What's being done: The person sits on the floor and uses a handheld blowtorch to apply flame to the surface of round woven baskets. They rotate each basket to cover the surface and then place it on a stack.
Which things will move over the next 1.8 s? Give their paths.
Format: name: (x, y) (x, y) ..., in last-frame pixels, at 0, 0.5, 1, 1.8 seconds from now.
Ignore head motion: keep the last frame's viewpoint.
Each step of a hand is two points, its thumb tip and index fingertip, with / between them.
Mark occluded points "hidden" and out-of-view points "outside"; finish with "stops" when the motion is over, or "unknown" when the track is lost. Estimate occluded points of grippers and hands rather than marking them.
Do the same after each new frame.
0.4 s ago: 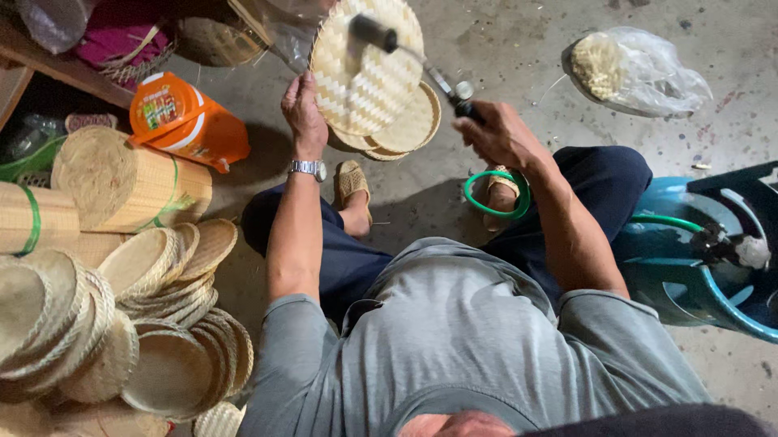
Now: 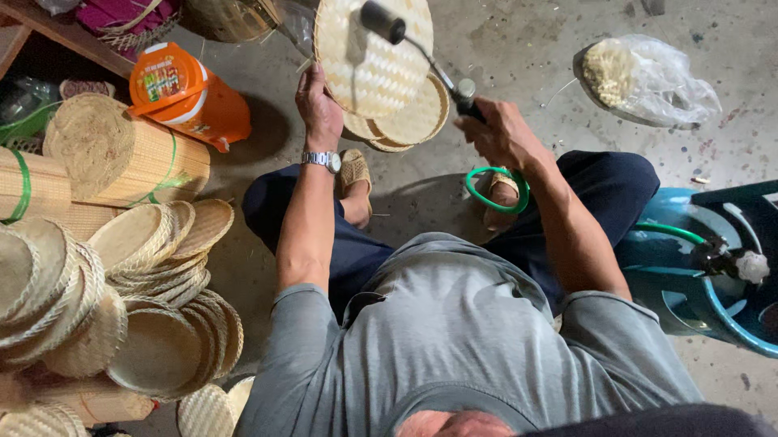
round woven bamboo basket: (373, 51) (313, 38) (323, 49) (348, 71)
handheld blowtorch with green hose: (439, 73) (466, 92) (481, 80) (472, 60)
left hand: (312, 58)/(318, 46) (252, 58)/(253, 40) (248, 58)/(258, 46) (308, 64)/(309, 59)
right hand: (459, 128)/(472, 136) (485, 140)/(495, 146) (502, 123)/(511, 141) (489, 102)/(502, 118)

